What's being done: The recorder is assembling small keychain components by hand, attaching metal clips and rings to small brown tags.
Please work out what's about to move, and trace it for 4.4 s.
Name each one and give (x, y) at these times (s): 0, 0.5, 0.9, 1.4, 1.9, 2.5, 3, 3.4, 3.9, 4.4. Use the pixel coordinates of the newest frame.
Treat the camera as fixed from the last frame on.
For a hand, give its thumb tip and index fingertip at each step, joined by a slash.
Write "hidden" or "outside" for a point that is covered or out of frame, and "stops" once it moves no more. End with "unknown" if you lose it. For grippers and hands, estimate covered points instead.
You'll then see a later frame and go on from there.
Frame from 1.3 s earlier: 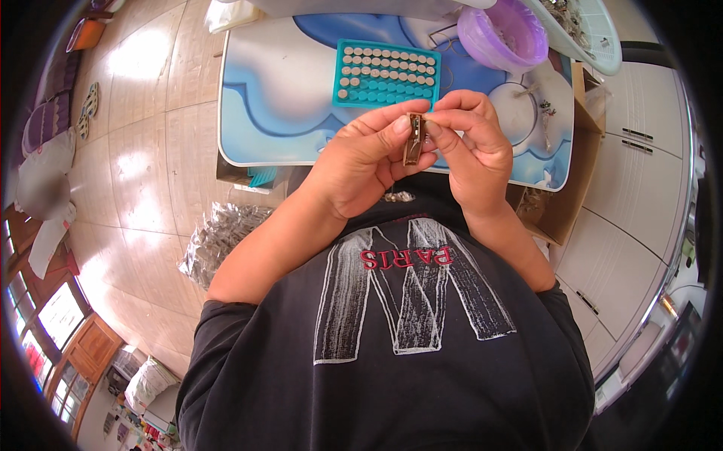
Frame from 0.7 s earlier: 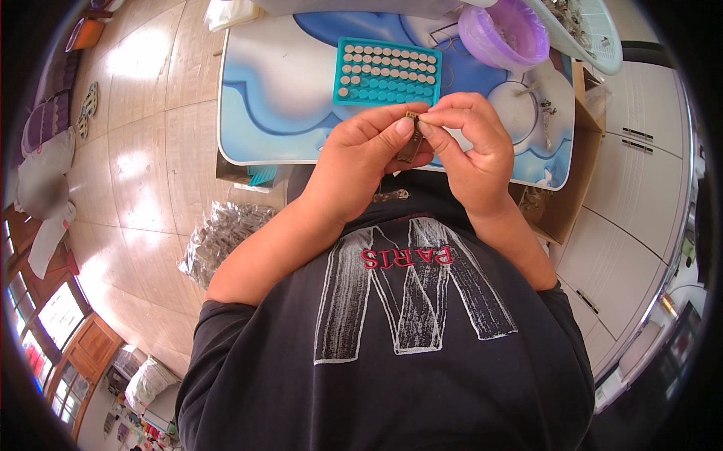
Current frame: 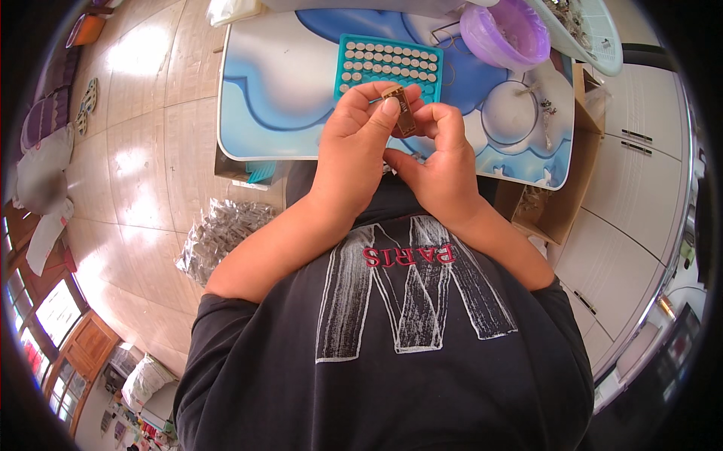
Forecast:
small brown rectangular tag: (400, 112) (399, 106) (396, 104) (396, 99) (382, 102) (380, 114) (379, 117) (374, 136) (375, 125) (371, 122)
left hand: (390, 97)/(397, 87) (384, 90)/(393, 81) (382, 88)/(390, 79) (384, 88)/(391, 77) (367, 84)/(382, 78) (371, 100)/(382, 94) (369, 100)/(383, 93) (370, 115)/(385, 109) (365, 105)/(382, 111) (364, 105)/(378, 106)
right hand: (384, 152)/(415, 121) (388, 143)/(414, 117) (389, 139)/(419, 109) (388, 137)/(414, 112) (404, 135)/(406, 124) (384, 150)/(386, 134) (389, 137)/(389, 118) (390, 118)/(390, 108) (438, 87)/(441, 80) (394, 114)/(393, 102)

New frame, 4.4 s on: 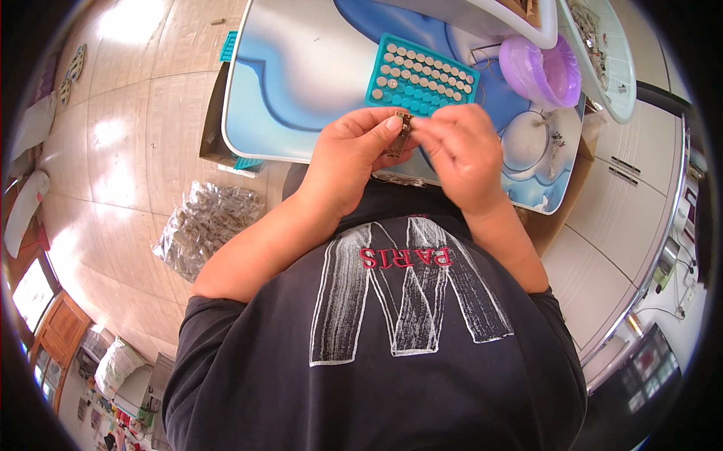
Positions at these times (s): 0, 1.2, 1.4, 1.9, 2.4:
silver button cell battery: (458, 97) (452, 91) (446, 96) (405, 125) hidden
right hand: (424, 130)/(428, 120) (450, 101)/(454, 94) (453, 102)/(457, 96) (415, 130)/(425, 126) (411, 130)/(409, 122)

